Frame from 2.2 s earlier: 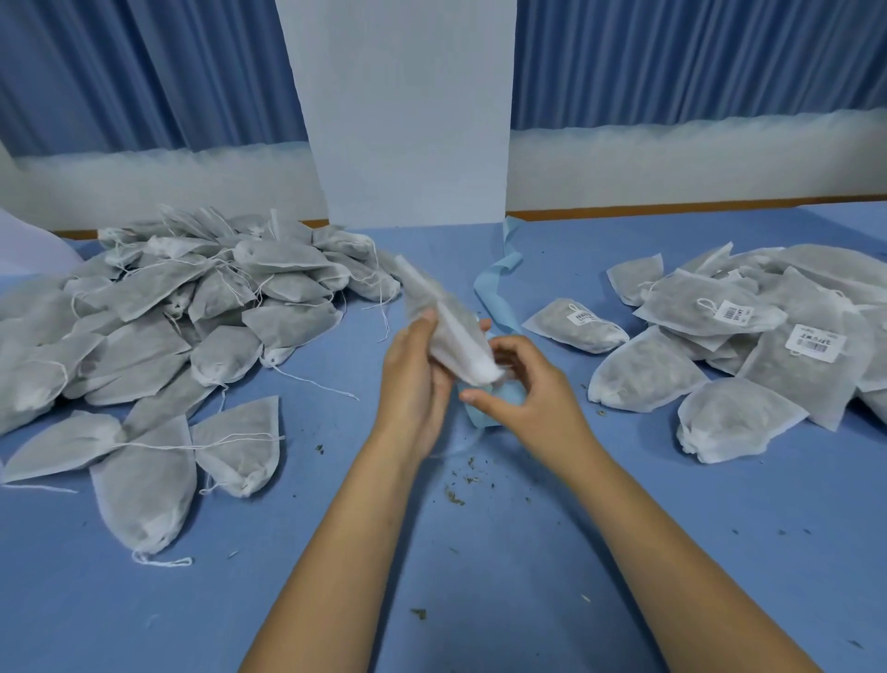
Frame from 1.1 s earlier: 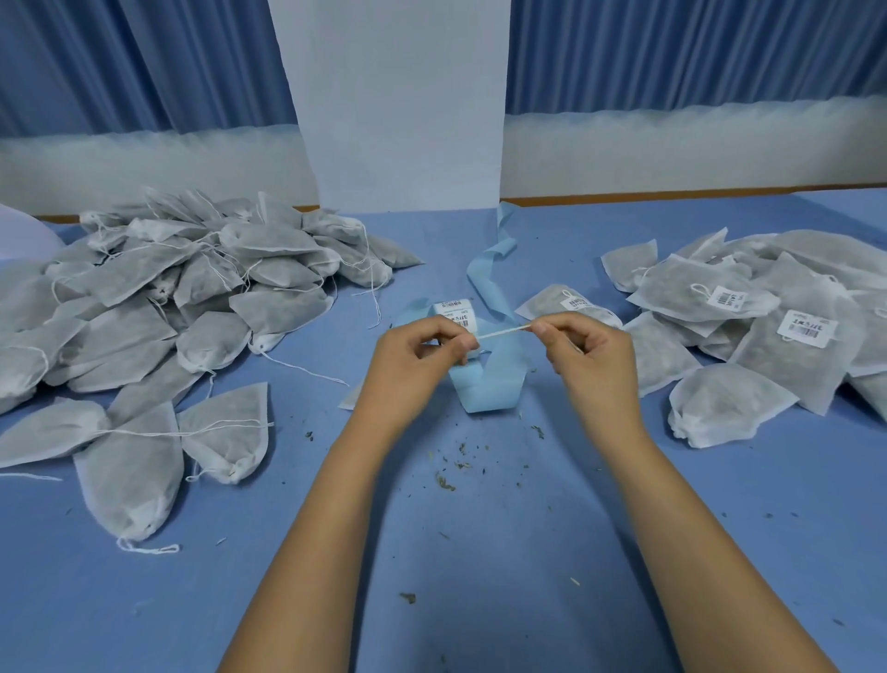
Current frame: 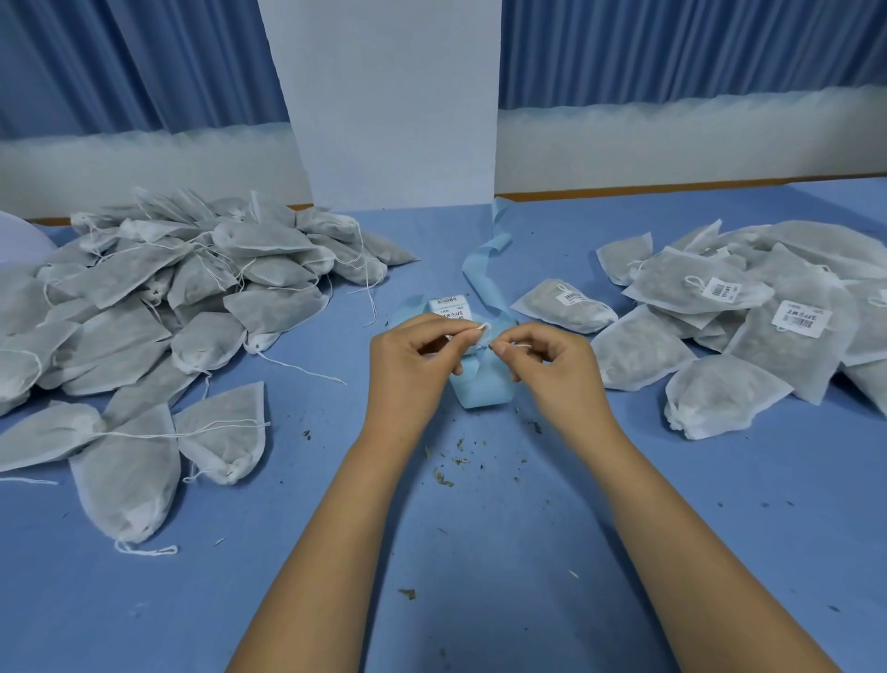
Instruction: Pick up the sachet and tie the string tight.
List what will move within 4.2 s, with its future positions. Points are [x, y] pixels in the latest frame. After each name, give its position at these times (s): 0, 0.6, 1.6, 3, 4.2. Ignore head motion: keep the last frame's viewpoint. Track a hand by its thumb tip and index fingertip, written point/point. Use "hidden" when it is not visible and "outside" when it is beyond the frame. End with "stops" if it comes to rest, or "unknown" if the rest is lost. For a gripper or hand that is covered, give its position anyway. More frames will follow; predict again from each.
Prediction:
white drawstring sachet: hidden hidden [432, 410] [363, 303] [449, 295]
roll of barcode labels with blue backing: [450, 319] [450, 319] [450, 319] [450, 319] [497, 403]
left hand: [476, 333]/[484, 331] [481, 331]/[496, 346] [460, 365]/[489, 302] [380, 307]/[326, 255] [435, 337]/[468, 337]
right hand: [494, 343]/[492, 352] [487, 342]/[497, 344] [534, 321]/[525, 331] [504, 394]/[532, 366] [495, 335]/[516, 337]

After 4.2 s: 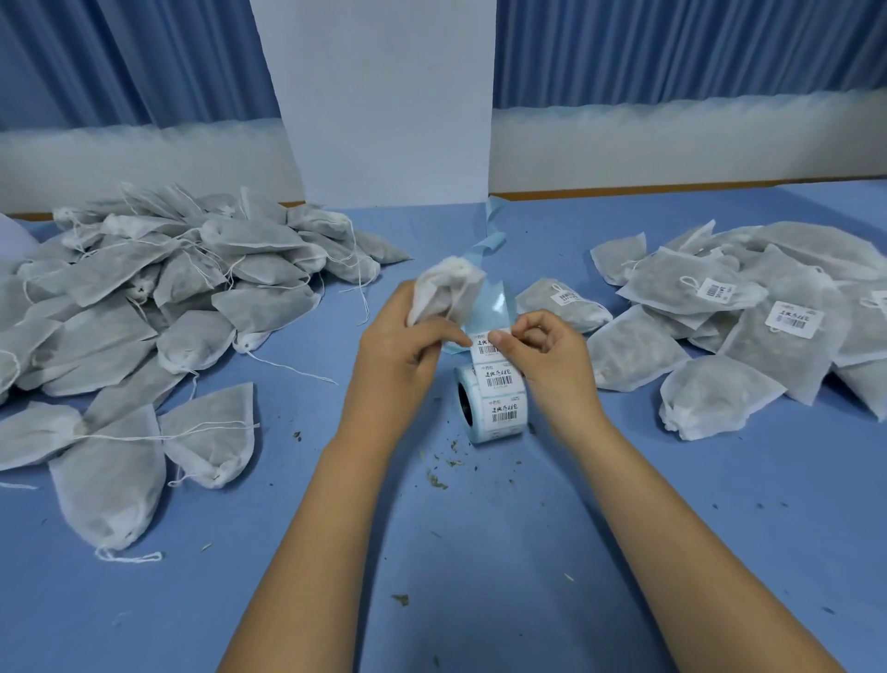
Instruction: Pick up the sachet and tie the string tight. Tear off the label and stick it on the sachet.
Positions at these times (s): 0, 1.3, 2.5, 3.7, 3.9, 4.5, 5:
white drawstring sachet: [443, 294] [394, 289] [446, 294] [547, 317] [666, 256] [778, 245] [778, 245]
white drawstring sachet: [263, 308] [263, 308] [263, 308] [263, 308] [263, 308] [263, 308] [281, 301]
white barcode label: [484, 346] [442, 325] [469, 333] [559, 308] [703, 247] hidden hidden
white barcode label: [495, 376] [469, 372] [472, 381] hidden hidden [465, 375] [471, 378]
left hand: [429, 337]/[462, 337] [418, 316]/[433, 315] [466, 333]/[470, 277] [562, 312]/[563, 235] [575, 281]/[542, 220] [386, 300]/[374, 278] [299, 330]/[259, 302]
right hand: [490, 335]/[511, 337] [482, 358]/[486, 354] [480, 333]/[480, 342] [576, 324]/[570, 329] [707, 273]/[697, 279] [516, 340]/[507, 338] [497, 347]/[491, 356]

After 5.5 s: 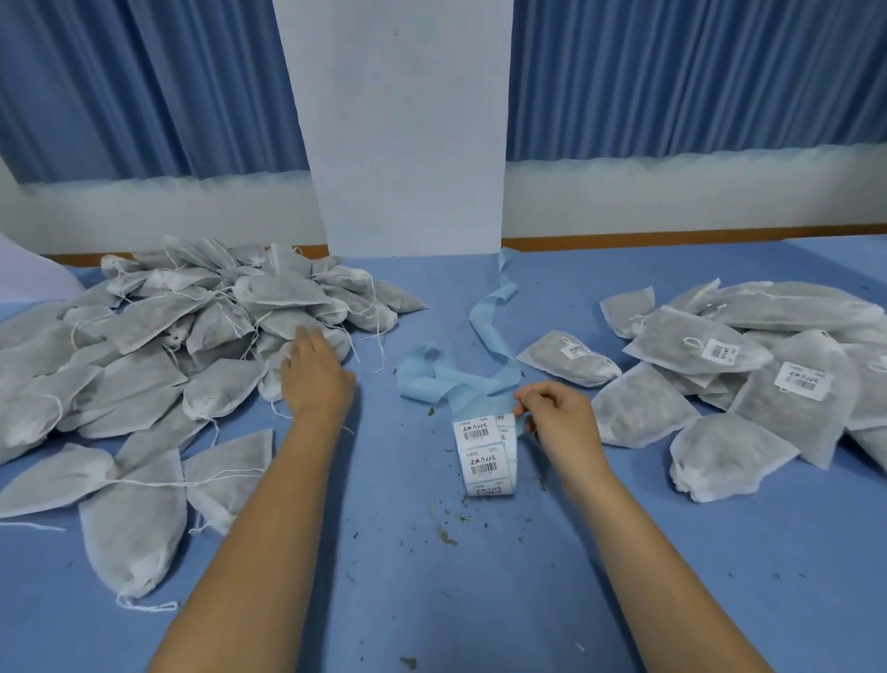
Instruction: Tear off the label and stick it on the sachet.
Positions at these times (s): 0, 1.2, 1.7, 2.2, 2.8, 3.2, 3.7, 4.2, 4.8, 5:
white drawstring sachet: [305, 361] [416, 392] [408, 431] [413, 446] [406, 454] [417, 468] stops
roll of barcode labels with blue backing: [486, 459] [463, 476] stops
left hand: [342, 375]/[313, 338] [449, 365]/[458, 375] [448, 360]/[463, 355] [476, 430]/[474, 432] [445, 383]/[448, 397] [460, 393]/[467, 409] [459, 386]/[469, 401] [458, 386]/[465, 403] stops
right hand: [523, 396]/[514, 401] [512, 363]/[506, 367] [474, 382]/[466, 383] [479, 384]/[476, 388] [464, 392]/[467, 393] [474, 391]/[477, 397] [474, 389]/[474, 398] [459, 398]/[470, 397] [479, 389]/[474, 391] [470, 396]/[471, 387]

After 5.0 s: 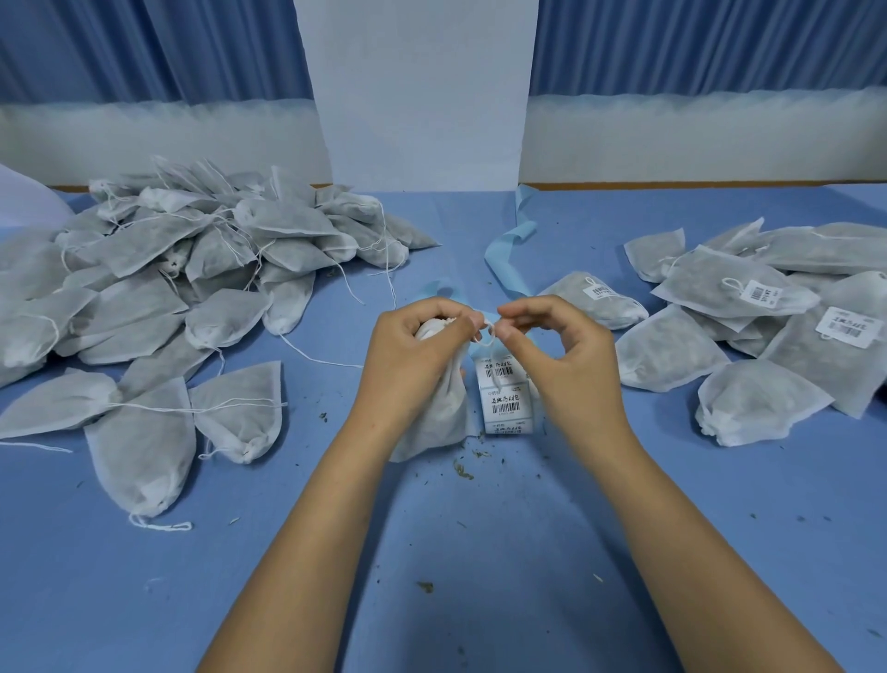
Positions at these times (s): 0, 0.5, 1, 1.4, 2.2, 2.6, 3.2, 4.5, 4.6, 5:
white drawstring sachet: [437, 398] [436, 398] [436, 402] [442, 406] [403, 409] [422, 381] [448, 339] [458, 336] [448, 333] [375, 286]
roll of barcode labels with blue backing: [506, 400] [506, 400] [506, 400] [506, 400] [506, 400] [506, 400] [506, 400] [502, 396] [499, 396] [501, 379]
white barcode label: [499, 370] [499, 370] [499, 370] [499, 370] [499, 370] hidden hidden [495, 359] [482, 346] [413, 280]
left hand: [479, 317]/[488, 332] [479, 316]/[488, 329] [488, 324]/[491, 340] [491, 327]/[500, 340] [469, 338]/[483, 327] [406, 297]/[420, 303] [458, 317]/[419, 232] [475, 356]/[486, 350] [464, 345]/[478, 346] [392, 282]/[395, 272]
right hand: [495, 327]/[498, 316] [496, 327]/[499, 320] [498, 326]/[502, 321] [506, 316]/[508, 324] [571, 300]/[558, 301] [458, 353]/[454, 367] [461, 355]/[460, 358] [496, 379]/[499, 341] [496, 380]/[497, 341] [508, 338]/[511, 328]

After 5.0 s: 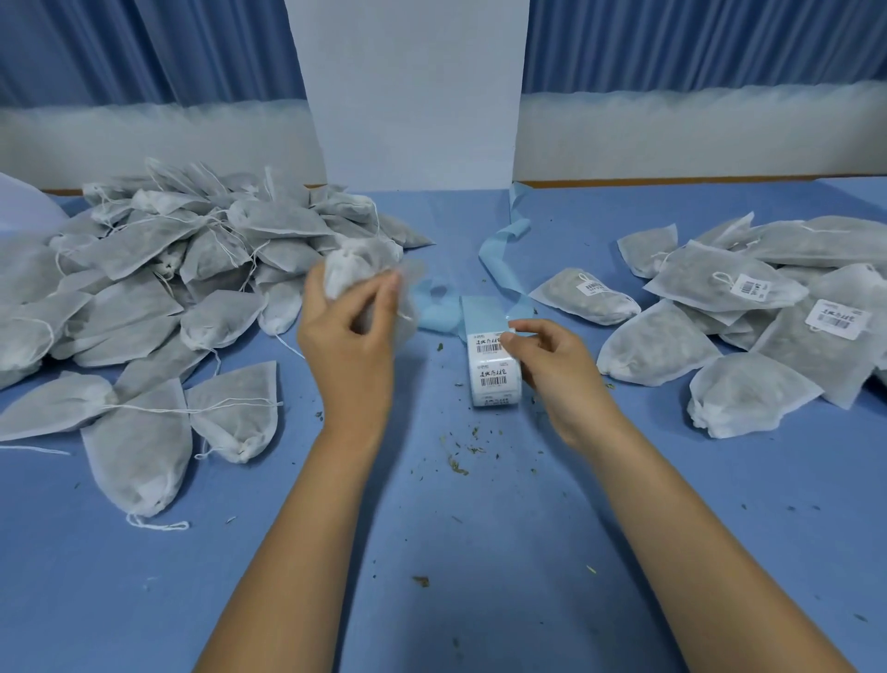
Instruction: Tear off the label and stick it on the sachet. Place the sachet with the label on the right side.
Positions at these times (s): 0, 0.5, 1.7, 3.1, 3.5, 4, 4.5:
white drawstring sachet: [367, 284] [448, 308] [461, 332] [676, 282] [813, 269] [743, 353] [743, 353]
roll of barcode labels with blue backing: [493, 375] [509, 387] [509, 387] [509, 387] [509, 387] [515, 389] [505, 359]
white barcode label: [405, 278] [490, 330] [478, 328] [699, 260] [839, 268] hidden hidden
left hand: [384, 280]/[387, 271] [478, 322]/[473, 297] [456, 361]/[497, 283] [662, 255]/[644, 226] [591, 274]/[604, 243] [370, 346]/[354, 322] [394, 274]/[407, 270]
right hand: [501, 334]/[504, 324] [495, 307]/[492, 348] [477, 328]/[491, 350] [689, 287]/[685, 284] [782, 297]/[767, 299] [508, 314]/[521, 335] [498, 313]/[514, 316]

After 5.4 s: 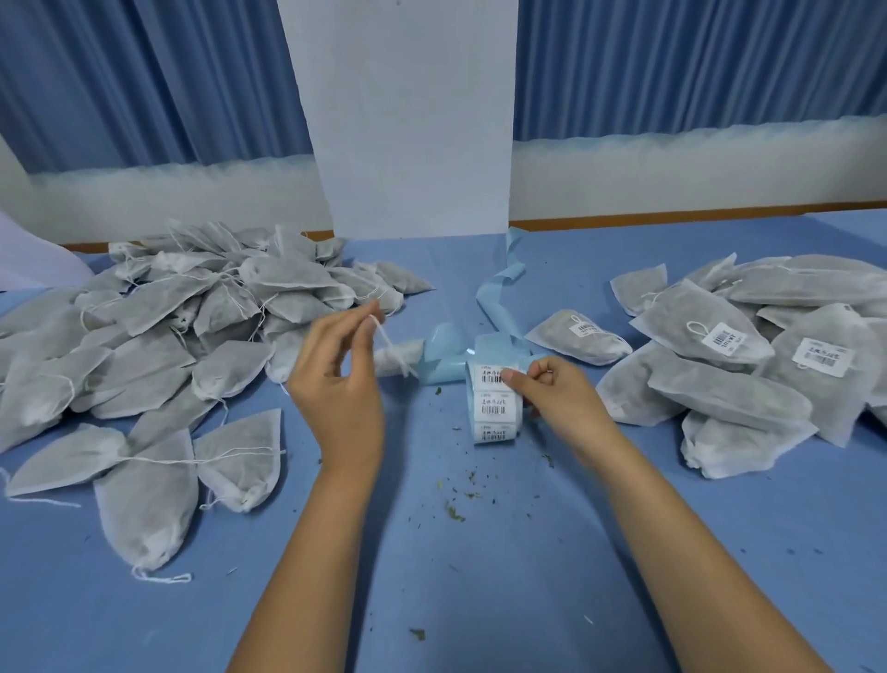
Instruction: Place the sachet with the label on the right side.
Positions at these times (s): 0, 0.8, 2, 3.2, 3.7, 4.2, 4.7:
white drawstring sachet: [395, 358] [357, 436] [431, 411] [449, 429] [447, 428] [438, 436] [421, 440]
left hand: [365, 316]/[370, 298] [474, 366]/[491, 361] [452, 355]/[467, 353] [481, 373]/[485, 373] [472, 368]/[478, 376] [473, 370]/[486, 384] [470, 374]/[476, 380]
right hand: [500, 370]/[526, 382] [471, 385]/[474, 362] [466, 401]/[462, 408] [506, 361]/[503, 367] [481, 370]/[486, 367] [488, 367]/[492, 373] [525, 350]/[520, 358]

